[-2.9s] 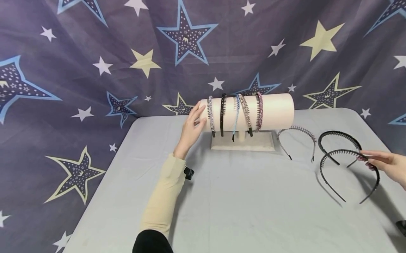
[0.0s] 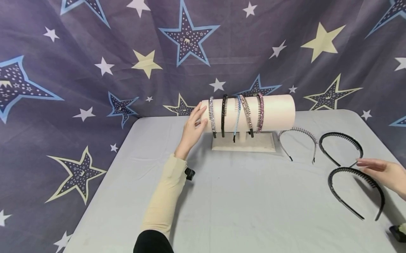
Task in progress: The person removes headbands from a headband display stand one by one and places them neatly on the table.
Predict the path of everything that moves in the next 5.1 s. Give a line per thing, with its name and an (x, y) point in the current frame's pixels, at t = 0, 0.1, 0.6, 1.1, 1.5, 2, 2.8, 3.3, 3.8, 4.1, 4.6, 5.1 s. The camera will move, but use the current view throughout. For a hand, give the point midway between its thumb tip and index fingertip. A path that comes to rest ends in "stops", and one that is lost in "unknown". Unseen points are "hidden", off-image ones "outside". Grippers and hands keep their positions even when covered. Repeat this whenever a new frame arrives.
pink beaded headband: (261, 112) (261, 112) (261, 112) (261, 112) (261, 112) (261, 112) (261, 112) (261, 112) (261, 112) (261, 110) (263, 109) (270, 105)
right hand: (351, 164) (346, 163) (324, 155) (303, 148) (284, 143) (270, 133) (260, 122) (257, 119) (254, 120) (253, 120) (257, 119) (265, 115)

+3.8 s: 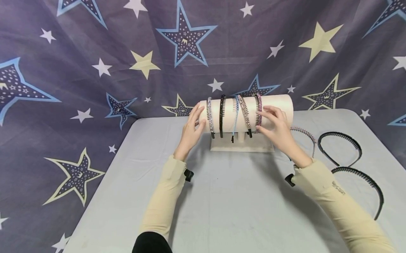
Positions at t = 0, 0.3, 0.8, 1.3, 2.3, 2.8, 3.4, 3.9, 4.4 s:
pink beaded headband: (259, 111) (259, 110) (261, 109) (268, 105) (286, 103) (291, 102) (295, 101) (301, 98) (309, 98)
right hand: (252, 120) (251, 121) (255, 119) (263, 115) (281, 114) (286, 114) (291, 113) (298, 112) (308, 113)

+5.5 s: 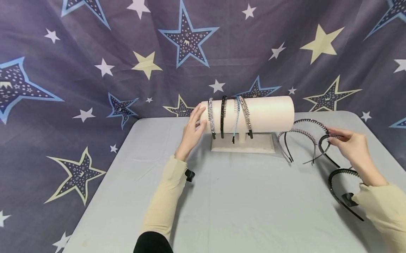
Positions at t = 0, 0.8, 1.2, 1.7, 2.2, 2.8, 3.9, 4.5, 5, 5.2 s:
pink beaded headband: (312, 121) (308, 148) (309, 155) (307, 158) (308, 162) (307, 165) (299, 169) stops
right hand: (321, 132) (320, 155) (317, 161) (315, 166) (313, 169) (314, 170) (307, 161) (286, 149) (273, 140) (269, 137)

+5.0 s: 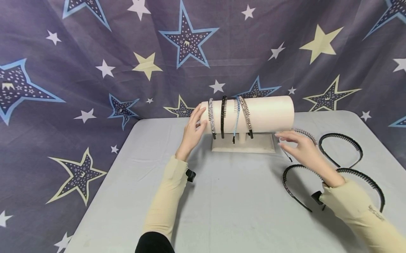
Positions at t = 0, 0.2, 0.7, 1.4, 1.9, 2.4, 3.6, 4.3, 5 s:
gold beaded headband: (246, 111) (246, 111) (246, 111) (246, 111) (246, 110) (246, 109) (257, 106) (258, 106) (271, 105)
right hand: (273, 140) (269, 137) (257, 131) (247, 123) (240, 119) (242, 118) (254, 116) (254, 117) (267, 116)

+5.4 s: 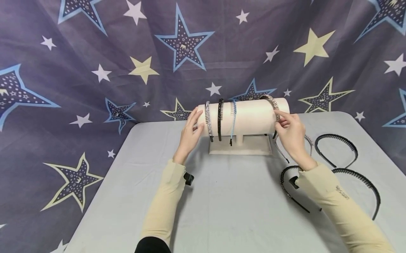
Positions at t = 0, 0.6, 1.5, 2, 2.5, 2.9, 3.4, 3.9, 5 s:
gold beaded headband: (275, 105) (276, 104) (277, 103) (279, 103) (281, 102) (286, 101) (291, 101) (298, 100) (309, 112)
right hand: (272, 117) (274, 116) (273, 115) (276, 115) (277, 112) (283, 112) (288, 112) (296, 112) (315, 126)

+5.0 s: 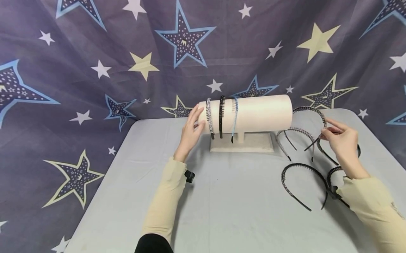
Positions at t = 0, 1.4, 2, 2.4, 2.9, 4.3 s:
gold beaded headband: (312, 109) (282, 140) (267, 148) (261, 152) (258, 155) (256, 157)
right hand: (318, 124) (293, 152) (278, 161) (272, 165) (271, 166) (275, 150)

